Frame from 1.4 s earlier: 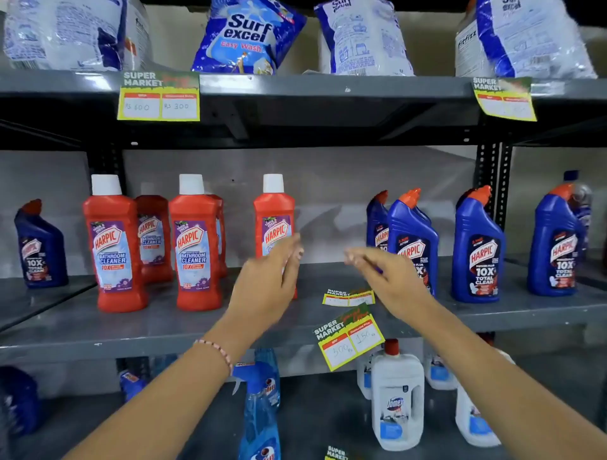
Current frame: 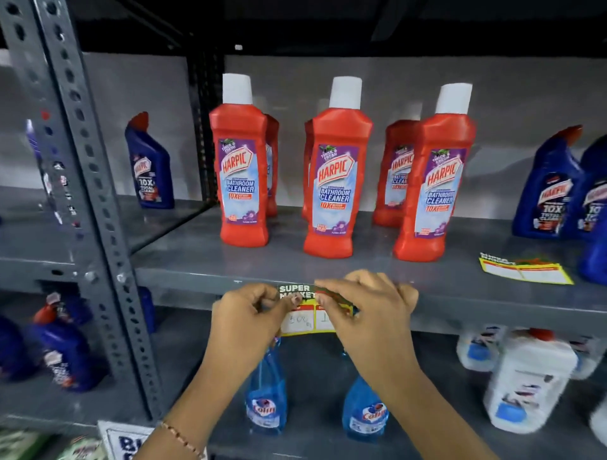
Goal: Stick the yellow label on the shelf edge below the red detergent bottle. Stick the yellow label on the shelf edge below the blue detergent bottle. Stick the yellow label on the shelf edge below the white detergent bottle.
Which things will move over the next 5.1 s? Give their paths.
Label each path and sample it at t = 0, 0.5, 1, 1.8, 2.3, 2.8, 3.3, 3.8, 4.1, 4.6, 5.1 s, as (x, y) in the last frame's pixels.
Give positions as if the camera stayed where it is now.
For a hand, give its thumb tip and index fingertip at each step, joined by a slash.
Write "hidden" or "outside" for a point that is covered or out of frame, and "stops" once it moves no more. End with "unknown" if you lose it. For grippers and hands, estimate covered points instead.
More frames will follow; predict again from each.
yellow price label (300/150): (308, 311) (321, 311) (314, 312) stops
yellow price label (198/99): (525, 269) (525, 269) (518, 269) outside outside outside outside stops
yellow supermarket price label: (448, 438) (448, 438) (448, 438) (448, 438) (448, 438) (448, 438) (448, 438) (443, 435) (447, 431) outside outside
left hand: (294, 294)/(282, 314) (320, 271)/(313, 273) (511, 253)/(493, 262) outside outside outside (524, 419)/(534, 425) (440, 413)/(433, 409) (444, 415)/(441, 413) outside outside
right hand: (320, 294)/(317, 283) (379, 294)/(378, 278) (538, 271)/(535, 263) outside outside outside outside outside/(469, 433) outside/(475, 420) outside outside

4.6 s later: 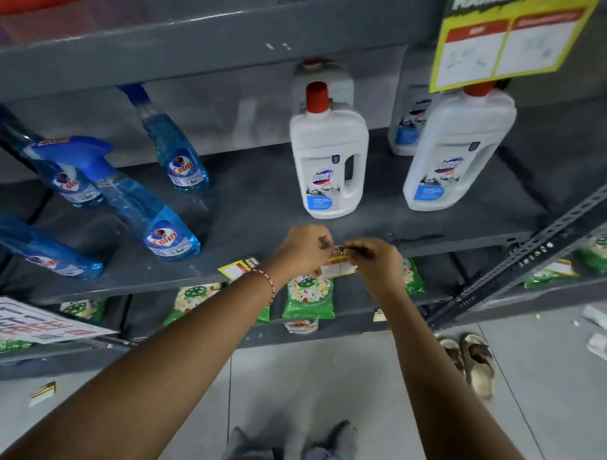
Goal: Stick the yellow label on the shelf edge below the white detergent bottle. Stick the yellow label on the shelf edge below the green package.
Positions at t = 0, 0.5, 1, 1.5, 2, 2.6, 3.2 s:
yellow supermarket price label: (339, 263) (381, 269) (377, 267) (383, 265) stops
yellow supermarket price label: (239, 269) (239, 269) (239, 269) (253, 278) (157, 318) (105, 309) (105, 304)
left hand: (330, 250)/(330, 252) (376, 256)/(368, 261) (332, 255)/(323, 250) (230, 277)/(235, 279) (146, 315)/(146, 309) (97, 297)/(99, 296) (84, 295)/(72, 295)
right hand: (348, 254)/(348, 245) (396, 261)/(394, 254) (405, 257)/(402, 249) (267, 287)/(265, 268) (173, 310)/(167, 306) (118, 299)/(115, 297) (126, 290)/(127, 290)

